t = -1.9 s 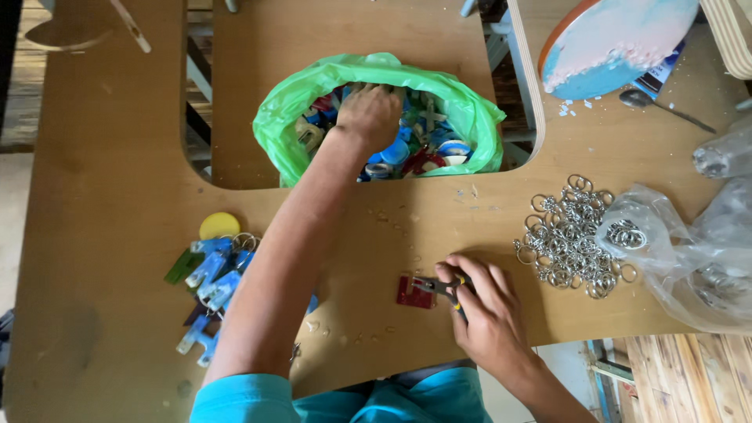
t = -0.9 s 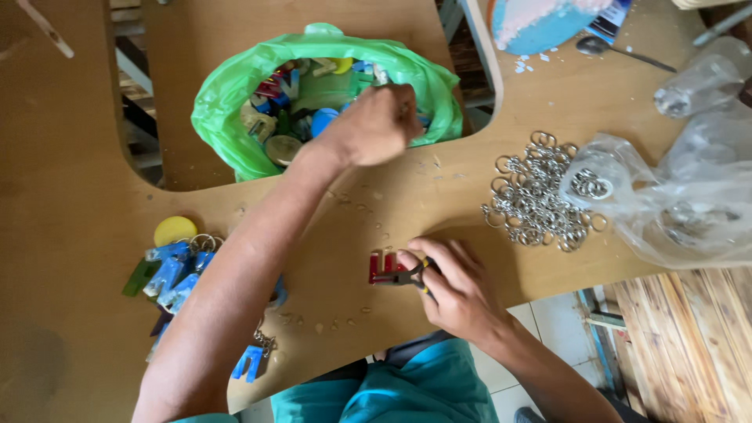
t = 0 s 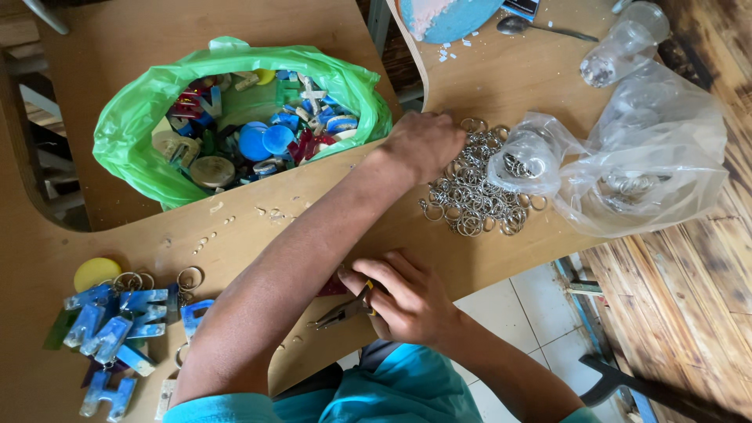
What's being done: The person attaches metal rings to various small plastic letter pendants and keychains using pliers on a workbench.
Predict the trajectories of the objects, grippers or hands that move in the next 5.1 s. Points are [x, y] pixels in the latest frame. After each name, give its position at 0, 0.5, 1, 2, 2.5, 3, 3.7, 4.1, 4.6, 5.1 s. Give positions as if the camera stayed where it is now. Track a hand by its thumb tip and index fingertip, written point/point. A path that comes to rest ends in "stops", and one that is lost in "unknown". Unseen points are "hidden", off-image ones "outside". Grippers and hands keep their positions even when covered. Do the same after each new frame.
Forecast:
pliers with black and yellow handles: [356, 305] [353, 305] [479, 270] [354, 228] [350, 237] [351, 224] [353, 228] [354, 241] stops
blue and clear letter pendant: [402, 125] [436, 125] [387, 171] [249, 268] [256, 271] [252, 265] [259, 266] [247, 260] [260, 269] [260, 271]
metal key ring with chain: hidden hidden [407, 202] [293, 263] [292, 266] [298, 270] [299, 262] [275, 259] [283, 264] [299, 257]
left hand: [436, 157]/[438, 148] [443, 145]/[442, 139] [393, 200]/[404, 194] [282, 275]/[285, 265] [288, 275]/[282, 266] [285, 275]/[285, 266] [296, 273]/[291, 264] [281, 263]/[273, 255] [286, 272]/[278, 262] [282, 274]/[277, 267]
right hand: [360, 292]/[354, 285] [359, 296]/[342, 277] [417, 261]/[429, 231] [309, 257]/[309, 252] [305, 256]/[304, 251] [315, 256]/[315, 253] [313, 257]/[315, 250] [365, 242]/[353, 246] [365, 247]/[359, 252] [368, 250]/[360, 254]

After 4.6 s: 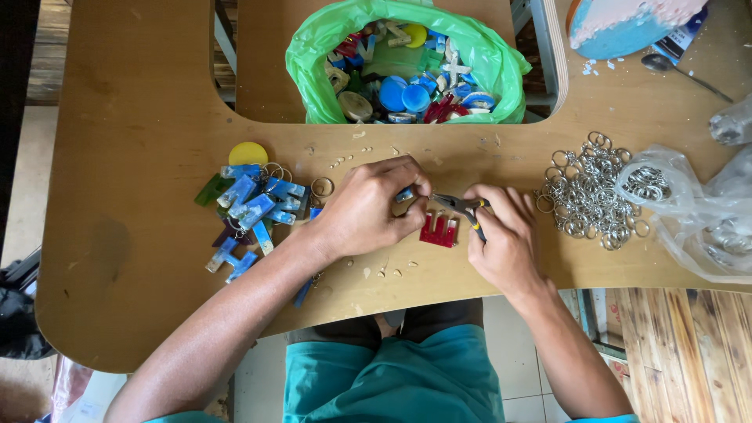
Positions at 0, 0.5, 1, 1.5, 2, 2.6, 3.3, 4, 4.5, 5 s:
blue and clear letter pendant: [404, 195] [406, 197] [405, 198] [406, 201] [405, 194] [393, 172] [413, 194] stops
metal key ring with chain: [427, 197] [425, 202] [426, 202] [426, 202] [430, 198] [425, 203] [425, 210] [427, 208] [423, 212] [422, 213]
left hand: [427, 205]/[423, 194] [424, 206]/[422, 198] [423, 206]/[421, 198] [424, 204]/[422, 199] [427, 202]/[427, 200] [399, 187]/[402, 157] [404, 206]/[423, 184] [406, 203]/[420, 184] [409, 203]/[420, 184] [411, 206]/[420, 187]
right hand: [475, 216]/[470, 218] [476, 220]/[469, 221] [475, 219]/[467, 222] [473, 220]/[467, 233] [478, 212]/[483, 230] [480, 212]/[480, 230] [475, 215]/[474, 233] [478, 214]/[473, 235] stops

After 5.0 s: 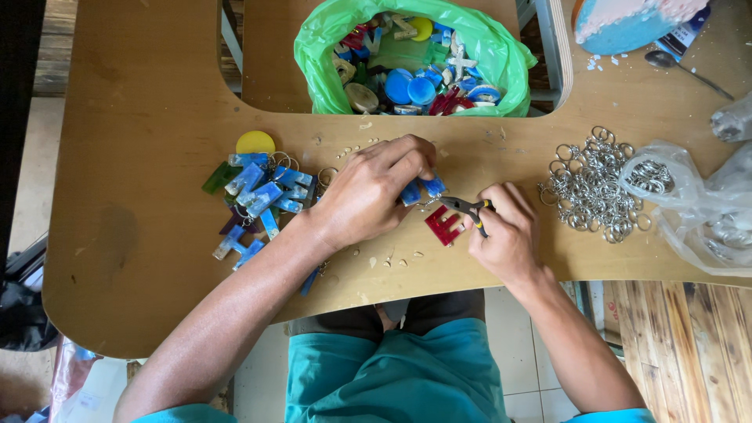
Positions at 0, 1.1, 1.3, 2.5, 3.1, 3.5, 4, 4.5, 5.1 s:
pliers with black and yellow handles: [470, 209] [480, 197] [480, 197] [471, 199] [474, 200] [472, 203] [474, 205] [474, 203] [492, 200]
blue and clear letter pendant: [421, 188] [427, 183] [428, 194] [450, 210] [446, 218] [448, 220] [452, 217] [451, 219] [320, 212]
metal key ring with chain: [428, 203] [447, 180] [446, 181] [438, 193] [443, 197] [442, 199] [445, 197] [446, 199] [327, 182]
left hand: [417, 195]/[428, 175] [417, 178]/[414, 175] [428, 200]/[418, 180] [438, 193]/[440, 186] [440, 195]/[445, 188] [442, 194]/[448, 190] [444, 194]/[447, 191] [447, 195]/[450, 192] [324, 182]/[320, 176]
right hand: [480, 208]/[475, 231] [488, 206]/[482, 223] [488, 205]/[482, 222] [484, 199]/[487, 211] [484, 197]/[484, 207] [484, 202]/[484, 211] [490, 212]/[482, 216] [486, 202]/[485, 212] [491, 205]/[470, 182]

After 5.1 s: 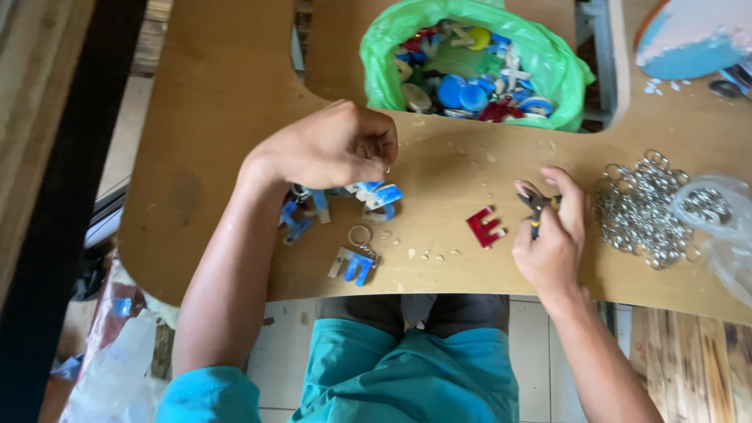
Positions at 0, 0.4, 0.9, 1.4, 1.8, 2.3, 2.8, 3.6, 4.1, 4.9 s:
pliers with black and yellow handles: [538, 207] [538, 202] [529, 203] [522, 206] [521, 204] [534, 209] [523, 228] [561, 253] [571, 260] [585, 209]
blue and clear letter pendant: [376, 194] [344, 195] stops
metal key ring with chain: [384, 167] [353, 156] [368, 172] hidden hidden hidden hidden hidden hidden hidden
metal key ring with chain: hidden hidden hidden hidden hidden hidden hidden hidden [618, 173] [530, 197]
left hand: [385, 166]/[380, 160] [362, 178]/[350, 178] [400, 123]/[405, 121] [423, 75]/[440, 35] [415, 67]/[422, 66] [498, 98]/[526, 88] [579, 131]/[586, 144] [605, 179]/[603, 161] [605, 172]/[612, 164] [538, 192]/[544, 189]
right hand: [536, 213]/[518, 187] [539, 212]/[517, 184] [529, 210]/[513, 184] [533, 211]/[514, 193] [528, 209]/[511, 187] [532, 208]/[520, 182] [516, 216]/[507, 193] [578, 234]/[536, 220] [562, 227]/[548, 214] [524, 200]/[526, 191]

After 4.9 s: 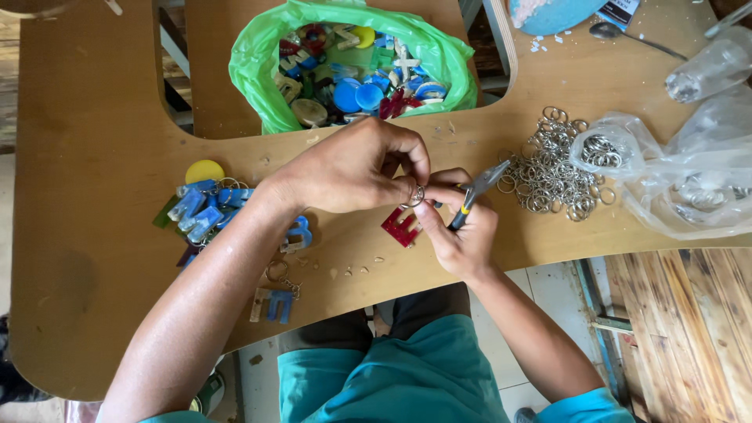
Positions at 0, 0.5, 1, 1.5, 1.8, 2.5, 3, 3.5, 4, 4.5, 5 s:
pliers with black and yellow handles: [472, 194] [476, 190] [470, 194] [471, 195] [472, 197] [467, 197] [423, 208] [416, 206] [411, 205] [415, 208] [408, 217]
translucent red letter pendant: hidden hidden hidden [383, 192] [383, 195] [376, 209] [344, 187] [346, 192] [348, 195] [323, 203] [355, 191]
metal key ring with chain: [415, 196] [407, 204] [403, 206] [408, 204] [408, 206] [406, 209] [383, 183] [389, 187] [381, 185] [387, 199] [376, 206]
left hand: [415, 192]/[420, 187] [389, 202]/[402, 201] [394, 206]/[402, 212] [399, 201]/[410, 206] [402, 207]/[408, 212] [400, 207]/[401, 199] [382, 185]/[381, 180] [382, 189]/[382, 182] [376, 188]/[369, 185] [336, 191]/[354, 155] [361, 189]/[371, 161]
right hand: [415, 199]/[415, 189] [416, 202]/[419, 200] [407, 203]/[414, 200] [412, 205]/[419, 199] [416, 204]/[419, 198] [413, 200]/[417, 197] [427, 211]/[402, 192] [420, 214]/[409, 230] [420, 215]/[416, 230] [421, 215]/[413, 233] [414, 220]/[410, 239]

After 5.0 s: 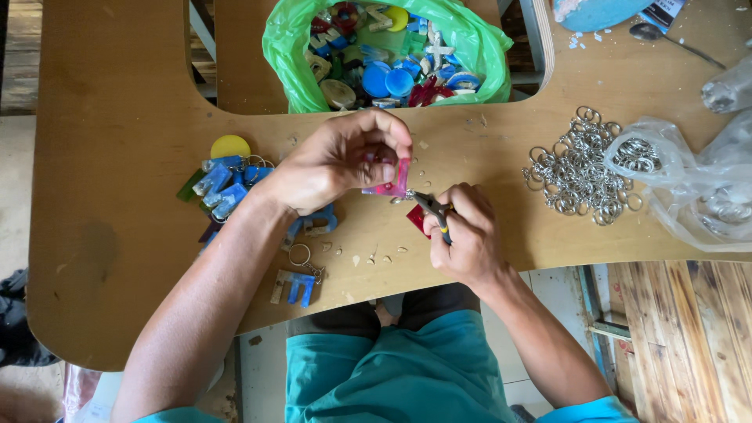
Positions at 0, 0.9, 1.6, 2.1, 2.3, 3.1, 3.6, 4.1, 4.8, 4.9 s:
pliers with black and yellow handles: [435, 209] [422, 224] [425, 209] [434, 201] [432, 201] [435, 201] [440, 205] stops
translucent red letter pendant: [390, 179] [388, 190] [371, 190] [406, 199] [401, 204] [406, 208] [412, 211] [404, 218] [415, 212] [413, 207]
metal key ring with chain: [403, 196] [387, 219] [390, 198] [405, 183] [404, 185] [413, 191] [417, 192] [414, 200] stops
left hand: [396, 177]/[409, 149] [396, 177]/[411, 154] [369, 185]/[383, 172] [401, 190]/[402, 182] [400, 192]/[400, 187] [408, 191]/[407, 195] [414, 196]/[415, 194] stops
right hand: [441, 213]/[436, 232] [428, 224]/[428, 242] [429, 215]/[431, 231] [443, 212]/[435, 228] [442, 211]/[436, 227] [444, 213]/[429, 194] [447, 210]/[426, 217] [444, 210]/[429, 205] [445, 207]/[428, 218] [447, 209]/[433, 207]

